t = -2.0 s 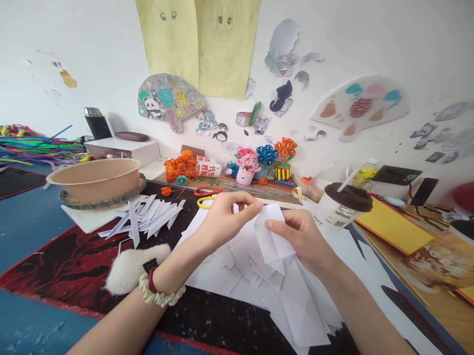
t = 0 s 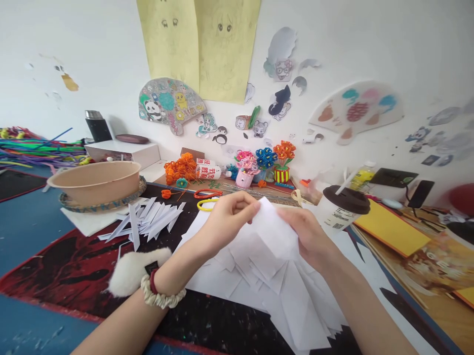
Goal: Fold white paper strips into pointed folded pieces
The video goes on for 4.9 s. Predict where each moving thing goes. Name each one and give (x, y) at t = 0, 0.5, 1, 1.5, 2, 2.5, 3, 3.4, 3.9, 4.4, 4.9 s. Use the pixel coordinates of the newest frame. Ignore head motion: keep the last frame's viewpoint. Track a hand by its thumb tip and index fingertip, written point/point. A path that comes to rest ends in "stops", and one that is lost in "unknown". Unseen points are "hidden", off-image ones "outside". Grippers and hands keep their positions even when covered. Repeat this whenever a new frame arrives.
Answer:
white folded paper piece: (274, 227) (273, 196) (278, 195) (269, 193) (264, 191) (270, 191) (267, 192) (271, 195) (271, 197) (277, 198) (277, 200)
left hand: (265, 204)/(258, 215) (269, 210)/(260, 220) (257, 215)/(273, 221) (274, 215)/(262, 185) (267, 208)/(261, 215) (270, 209)/(266, 217) (269, 210)/(261, 221) (270, 211)/(262, 222) (276, 214)/(262, 225) (270, 211)/(263, 224) (264, 208)/(260, 226)
right hand: (275, 208)/(271, 228) (268, 208)/(264, 212) (280, 207)/(278, 215) (271, 210)/(269, 220) (268, 215)/(265, 223) (265, 219)/(263, 222) (269, 215)/(265, 229) (264, 224)/(261, 226) (265, 221)/(261, 227) (268, 222)/(265, 228) (267, 224)/(266, 230)

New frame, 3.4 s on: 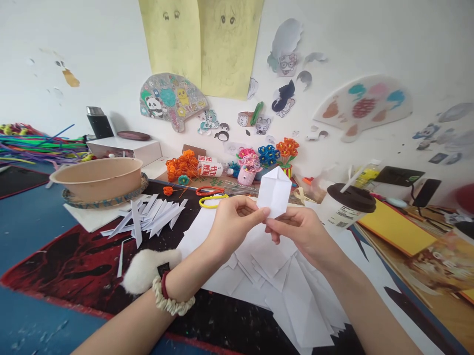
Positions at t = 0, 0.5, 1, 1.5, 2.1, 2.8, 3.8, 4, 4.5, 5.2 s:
white folded paper piece: (274, 192) (275, 194) (281, 196) (281, 197) (272, 215) (270, 215) (260, 237) (259, 237) (261, 243) (260, 256)
left hand: (273, 209)/(265, 219) (279, 212)/(265, 222) (274, 209)/(267, 221) (267, 205)/(263, 224) (257, 211)/(255, 222) (261, 214)/(253, 218) (246, 238)/(240, 239) (248, 240)/(241, 240) (248, 240)/(244, 244) (242, 250)/(248, 246)
right hand: (267, 222)/(263, 223) (268, 218)/(263, 225) (271, 220)/(268, 226) (270, 221)/(269, 227) (279, 200)/(273, 202) (278, 202)/(276, 208) (266, 242)/(278, 253) (268, 237)/(280, 254) (275, 240)/(278, 247) (270, 249)/(267, 243)

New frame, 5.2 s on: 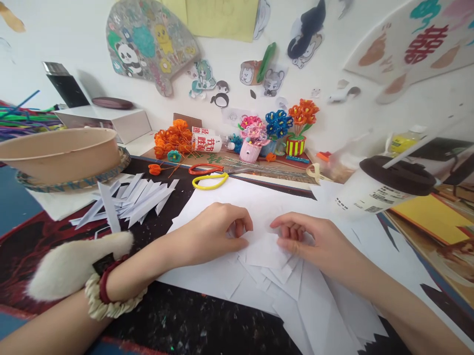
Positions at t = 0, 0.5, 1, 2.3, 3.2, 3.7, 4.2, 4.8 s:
left hand: (242, 242)/(249, 237) (251, 234)/(252, 235) (247, 235)/(250, 236) (251, 241)/(253, 247) (243, 234)/(255, 237) (246, 236)/(263, 245) (246, 234)/(257, 244) (245, 233)/(250, 236)
right hand: (277, 240)/(273, 232) (278, 243)/(285, 250) (279, 243)/(285, 250) (292, 249)/(278, 263) (289, 238)/(282, 250) (291, 246)/(292, 269) (293, 244)/(288, 264) (290, 239)/(283, 250)

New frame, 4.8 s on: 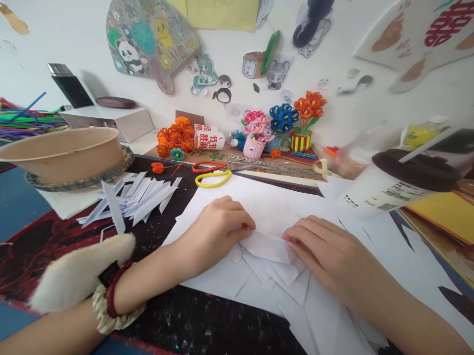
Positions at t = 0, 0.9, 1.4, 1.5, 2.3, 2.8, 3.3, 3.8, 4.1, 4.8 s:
white folded paper piece: (267, 248) (267, 250) (269, 251) (269, 252) (270, 252) (266, 249) (266, 250) (267, 249) (267, 248) (275, 241)
left hand: (249, 232)/(254, 234) (256, 237)/(257, 242) (257, 244)/(261, 240) (256, 244)/(259, 239) (255, 243)/(250, 247) (251, 230)/(249, 238) (250, 234)/(239, 243) (248, 237)/(241, 240) (238, 230)/(232, 237) (255, 240)/(249, 239)
right hand: (296, 238)/(289, 249) (299, 248)/(296, 268) (294, 250)/(295, 271) (294, 251)/(294, 272) (314, 246)/(294, 257) (306, 245)/(294, 259) (308, 246)/(298, 260) (314, 248)/(294, 257) (308, 244)/(294, 258) (279, 243)/(280, 246)

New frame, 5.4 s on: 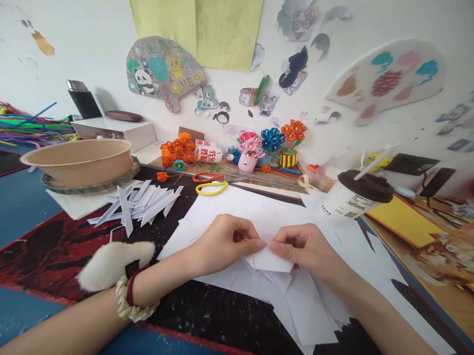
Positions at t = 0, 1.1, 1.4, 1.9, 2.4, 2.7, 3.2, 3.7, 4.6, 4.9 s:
white folded paper piece: (269, 258) (264, 259) (262, 262) (265, 262) (270, 263) (268, 263) (266, 259) (266, 259) (259, 227) (259, 234)
left hand: (267, 244)/(258, 254) (267, 243)/(260, 251) (268, 243)/(261, 253) (267, 246)/(257, 256) (266, 249)/(256, 260) (264, 248)/(252, 257) (263, 247)/(252, 256) (263, 253)/(253, 259) (264, 236)/(263, 236) (260, 233)/(254, 218)
right hand: (267, 250)/(274, 258) (266, 243)/(273, 259) (266, 243)/(271, 259) (269, 240)/(282, 263) (268, 253)/(276, 263) (267, 253)/(274, 263) (267, 249)/(275, 261) (270, 245)/(277, 265) (264, 239)/(261, 230) (268, 238)/(278, 253)

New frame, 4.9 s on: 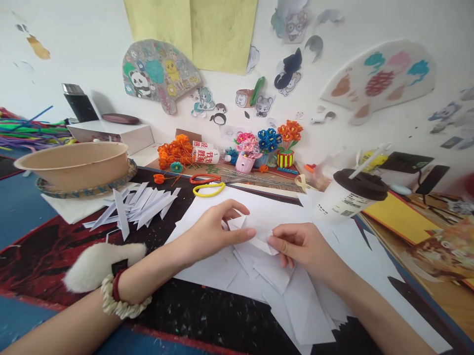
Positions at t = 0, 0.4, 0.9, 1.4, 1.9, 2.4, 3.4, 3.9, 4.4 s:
white folded paper piece: (256, 235) (255, 246) (254, 253) (255, 254) (256, 251) (257, 247) stops
left hand: (257, 233)/(250, 218) (247, 245)/(245, 240) (245, 250)/(243, 250) (246, 259)/(244, 248) (243, 252)/(248, 249) (246, 250)/(246, 253) (242, 243)/(243, 247) stops
right hand: (265, 238)/(275, 253) (264, 252)/(263, 251) (265, 256)/(260, 250) (266, 256)/(264, 252) (260, 258)/(265, 256) (262, 257)/(266, 255) (261, 252)/(262, 246) (266, 248)/(260, 242) (267, 248)/(263, 243)

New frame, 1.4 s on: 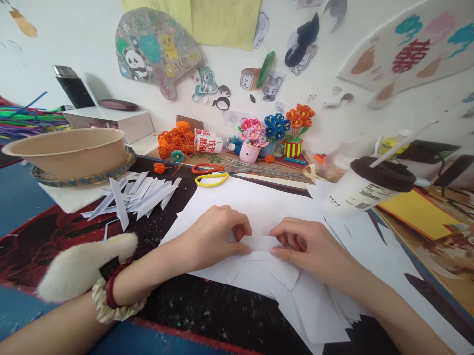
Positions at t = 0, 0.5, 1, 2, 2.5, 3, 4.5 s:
white folded paper piece: (260, 247) (260, 244) (262, 240) (262, 235) (260, 235) (261, 238) (265, 241)
left hand: (250, 252)/(248, 241) (247, 245)/(252, 242) (250, 243)/(250, 246) (246, 235)/(247, 239) (247, 237)/(248, 239) (248, 238)/(250, 238) (247, 232)/(255, 234)
right hand: (272, 249)/(269, 245) (265, 251)/(270, 250) (267, 250)/(271, 249) (267, 246)/(267, 240) (271, 241)/(265, 235) (273, 241)/(268, 236) (282, 242)/(279, 243)

